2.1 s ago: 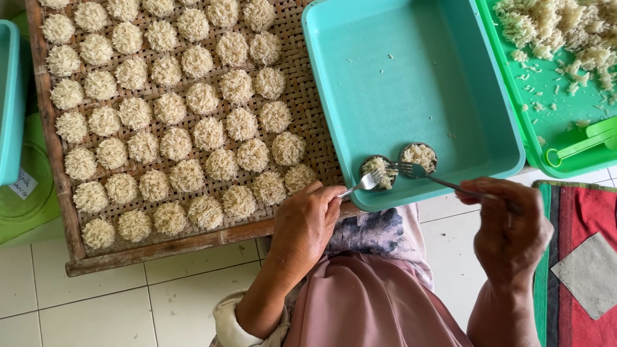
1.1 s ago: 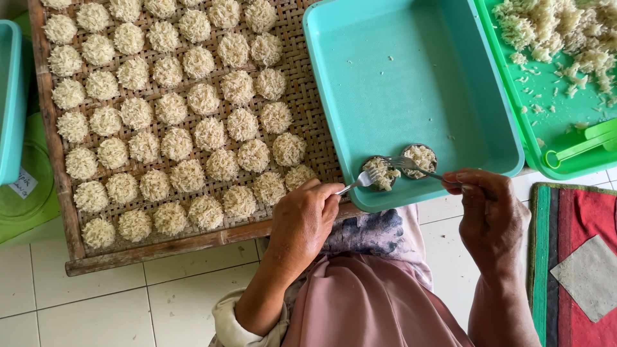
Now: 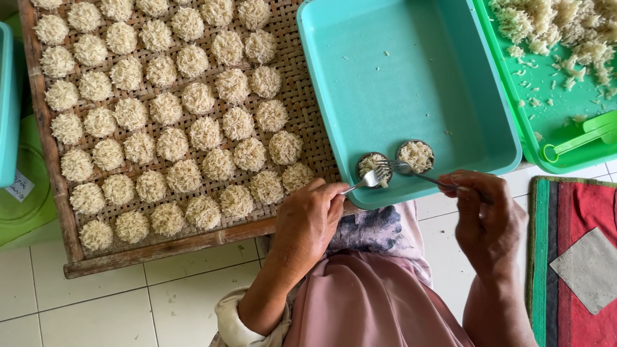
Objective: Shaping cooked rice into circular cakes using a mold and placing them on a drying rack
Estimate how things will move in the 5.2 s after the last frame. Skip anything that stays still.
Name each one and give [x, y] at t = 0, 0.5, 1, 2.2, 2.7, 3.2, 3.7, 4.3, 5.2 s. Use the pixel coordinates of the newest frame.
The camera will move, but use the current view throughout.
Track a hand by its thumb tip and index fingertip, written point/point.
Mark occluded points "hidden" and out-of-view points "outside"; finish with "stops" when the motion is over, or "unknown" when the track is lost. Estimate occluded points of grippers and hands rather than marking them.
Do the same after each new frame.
metal fork: [353, 188] [350, 188] [345, 194] [349, 193] [339, 188] [342, 192] [330, 184] [343, 194] [343, 183]
left hand: [340, 200]/[344, 190] [336, 201]/[340, 190] [330, 205]/[333, 195] [337, 204]/[339, 193] [324, 203]/[328, 189] [329, 204]/[331, 193] [315, 201]/[319, 185] [330, 206]/[332, 196] [332, 197]/[335, 185]
right hand: [465, 183]/[467, 180] [481, 179]/[486, 173] [478, 183]/[480, 174] [469, 192]/[467, 187] [477, 191]/[477, 188] [464, 190]/[463, 184] [463, 186]/[461, 182] [470, 188]/[472, 184] [468, 183]/[467, 180]

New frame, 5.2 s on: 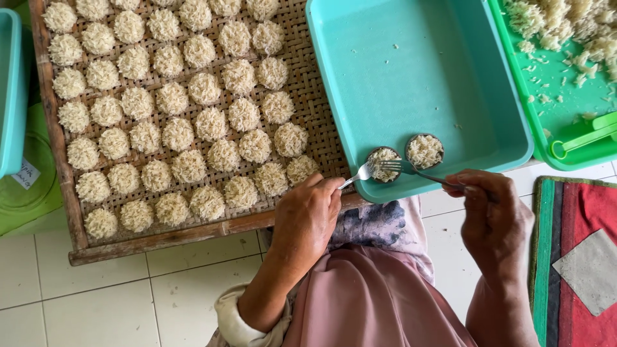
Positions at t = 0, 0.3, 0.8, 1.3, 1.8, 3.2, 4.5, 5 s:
metal fork: [348, 181] [379, 168] [428, 144] [489, 92] [533, 92] [522, 112] [352, 93] [340, 102]
metal fork: [437, 179] [471, 160] [437, 140] [460, 118] [507, 117] [506, 143] [347, 131] [335, 142]
green plastic scoop: [591, 136] [591, 136] [591, 136] [591, 136] outside outside [608, 71] [608, 71]
left hand: [337, 194]/[340, 183] [368, 181]/[367, 167] [411, 156]/[419, 145] [476, 103]/[468, 119] [524, 106]/[524, 125] [515, 130]/[515, 146] [348, 121]/[370, 123] [336, 132]/[349, 149]
right hand: [474, 182]/[473, 179] [514, 162]/[515, 162] [512, 181]/[501, 180] [593, 132]/[602, 105] [595, 123]/[598, 124] outside [588, 21]/outside [616, 17]/outside

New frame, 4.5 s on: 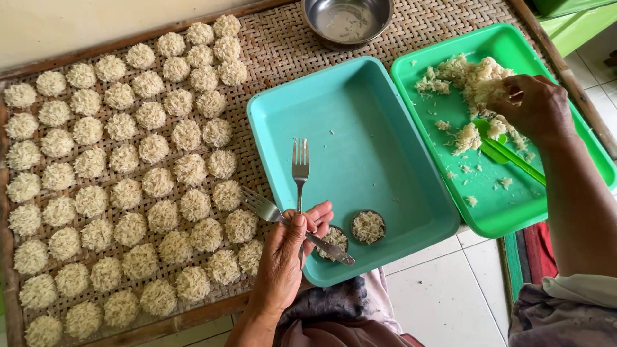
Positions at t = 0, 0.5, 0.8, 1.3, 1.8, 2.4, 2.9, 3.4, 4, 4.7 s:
metal fork: [300, 193] [288, 205] [286, 216] [286, 224] [283, 229] [285, 230] [286, 227] [289, 227] [261, 225] [266, 229]
metal fork: [299, 228] [287, 243] [283, 254] [282, 261] [280, 267] [281, 265] [283, 263] [284, 261] [258, 262] [260, 264]
small clump of cooked rice: [494, 92] [499, 95] [526, 120] [548, 140] [375, 230] stops
small clump of cooked rice: hidden hidden hidden hidden hidden hidden hidden [516, 145] [377, 237] [337, 249]
left hand: [298, 221]/[321, 216] [286, 234]/[302, 247] [284, 246]/[299, 259] [284, 254]/[297, 270] [280, 258]/[297, 272] [282, 256]/[301, 269] [287, 256]/[301, 269] [287, 254]/[299, 270] [260, 255]/[277, 267] [264, 255]/[280, 268]
right hand: [493, 107]/[509, 84] [515, 102]/[522, 85] [541, 116]/[548, 107] [554, 144]/[552, 130] [399, 228]/[386, 215] [393, 229]/[388, 231] [488, 150]/[483, 139] [519, 149]/[518, 134] [401, 243]/[378, 224] [352, 243]/[348, 246]

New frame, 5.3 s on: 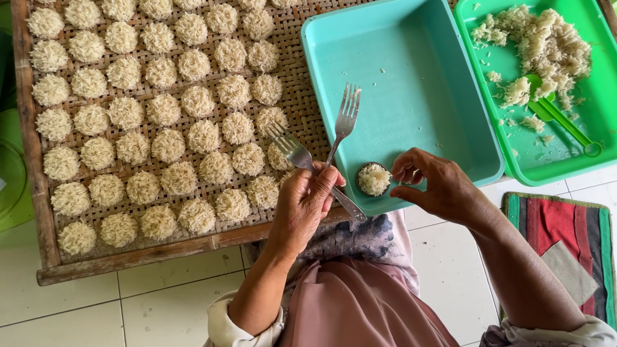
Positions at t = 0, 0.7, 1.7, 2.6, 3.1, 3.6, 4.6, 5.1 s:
metal fork: [335, 147] [352, 149] [403, 184] [380, 178] [388, 184] [395, 186] [384, 182] [387, 183]
metal fork: [318, 174] [333, 174] [533, 186] [481, 167] [477, 179] [488, 184] [475, 189] [473, 183]
left hand: [331, 170]/[342, 182] [348, 171]/[353, 179] [385, 193]/[389, 182] [368, 186]/[368, 176] [378, 190]/[379, 181] [385, 194]/[387, 186] [375, 189]/[375, 180] [376, 191]/[376, 181]
right hand: [393, 194]/[398, 175] [390, 181]/[392, 173] [584, 205]/[590, 194] [512, 169]/[518, 167] [505, 182]/[515, 179] [510, 187]/[519, 187] [507, 197]/[515, 197] [500, 183]/[506, 183]

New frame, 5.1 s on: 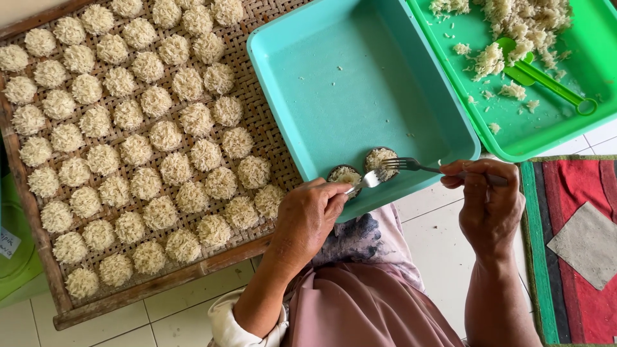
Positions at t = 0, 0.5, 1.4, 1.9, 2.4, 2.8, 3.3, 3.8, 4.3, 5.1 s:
metal fork: [355, 187] [345, 184] [346, 182] [353, 179] [351, 180] [352, 188] [353, 189] [358, 188] [344, 179] [342, 181]
metal fork: [443, 172] [439, 166] [450, 168] [448, 168] [461, 174] [434, 172] [438, 176] [432, 183] [440, 164] [438, 168]
left hand: [344, 198]/[344, 187] [335, 193]/[334, 187] [338, 191]/[335, 185] [346, 187]/[344, 180] [343, 189]/[341, 180] [343, 197]/[342, 188] [346, 199]/[345, 191] [353, 197]/[350, 191] [338, 190]/[335, 182] [334, 190]/[333, 182]
right hand: [472, 168]/[478, 168] [466, 164]/[474, 163] [479, 166]/[484, 163] [479, 166]/[483, 165] [492, 171]/[498, 170] [461, 171]/[466, 169] [466, 177]/[470, 178] [450, 187]/[452, 184] [465, 166]/[469, 166] [472, 170]/[479, 169]

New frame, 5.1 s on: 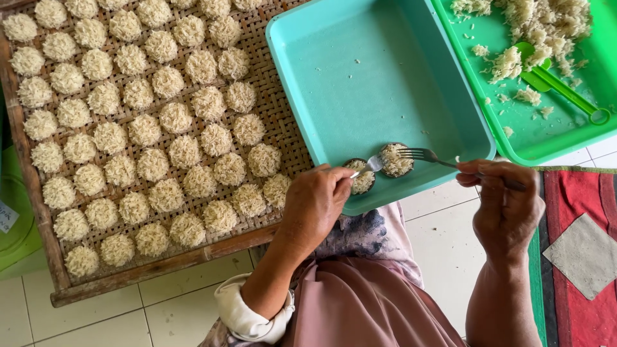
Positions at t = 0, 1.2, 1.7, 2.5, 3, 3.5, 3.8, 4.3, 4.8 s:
metal fork: [358, 173] [326, 187] [326, 185] [309, 194] [319, 192] [318, 193] [320, 194] [333, 193] [331, 202]
metal fork: [459, 167] [416, 173] [418, 172] [403, 179] [413, 187] [410, 175] [418, 166] [411, 172] [423, 179]
left hand: [349, 182]/[348, 173] [319, 200]/[320, 190] [319, 197]/[318, 188] [300, 207]/[299, 196] [309, 206]/[308, 197] [309, 206]/[309, 198] [311, 207]/[311, 199] [323, 206]/[323, 198] [321, 217]/[322, 208]
right hand: [494, 171]/[501, 171] [441, 176]/[446, 173] [444, 174]/[448, 173] [432, 185]/[435, 184] [451, 192]/[453, 188] [444, 169]/[449, 168] [456, 157]/[456, 156] [437, 167]/[443, 165] [451, 176]/[457, 174]

